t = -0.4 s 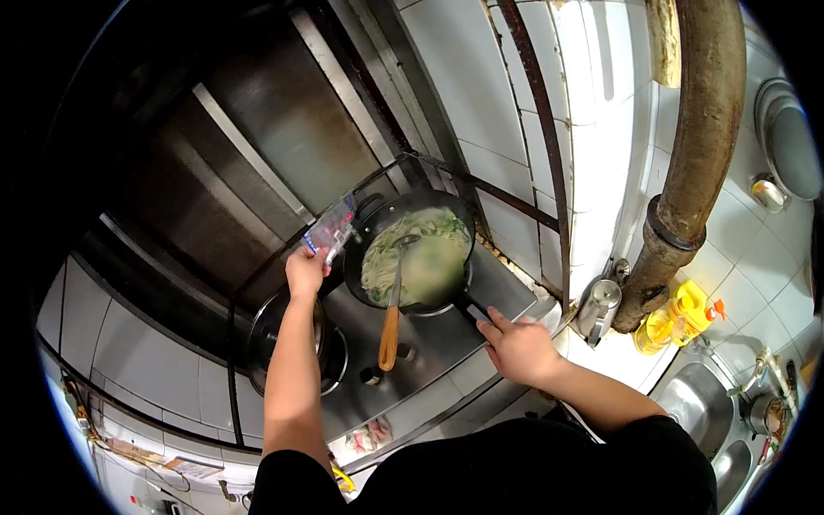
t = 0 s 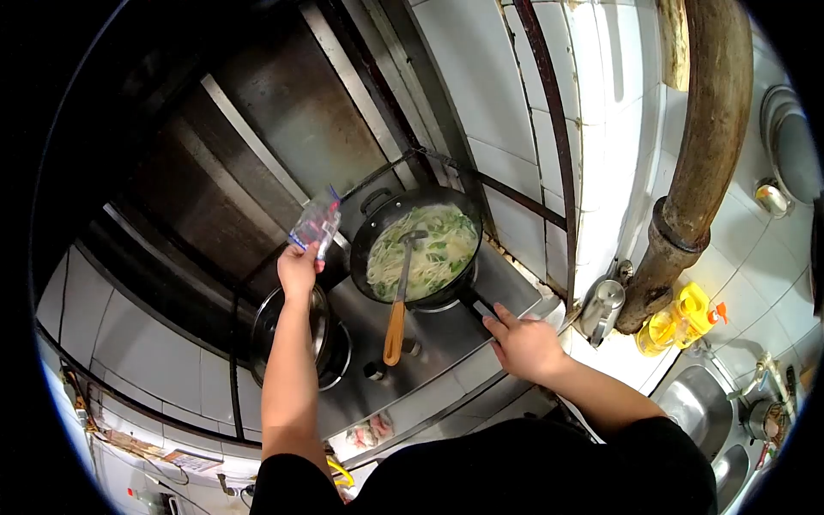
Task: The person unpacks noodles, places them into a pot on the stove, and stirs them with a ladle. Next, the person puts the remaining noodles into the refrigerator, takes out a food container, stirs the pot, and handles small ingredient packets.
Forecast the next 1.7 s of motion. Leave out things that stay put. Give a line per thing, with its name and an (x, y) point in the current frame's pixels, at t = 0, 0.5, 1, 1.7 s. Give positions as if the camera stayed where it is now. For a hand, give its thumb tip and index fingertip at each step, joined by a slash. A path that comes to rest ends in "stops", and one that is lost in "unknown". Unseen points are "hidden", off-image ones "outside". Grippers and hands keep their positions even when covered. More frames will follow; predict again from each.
clear plastic seasoning bag with blue and red print: (318, 223) (388, 201) (382, 226) (286, 298)
left hand: (314, 243)/(314, 252) (378, 214)/(369, 227) (371, 247)/(369, 254) (309, 329)/(313, 324)
right hand: (499, 344)/(491, 320) (500, 343)/(492, 319) (487, 351)/(490, 317) (363, 333)/(350, 305)

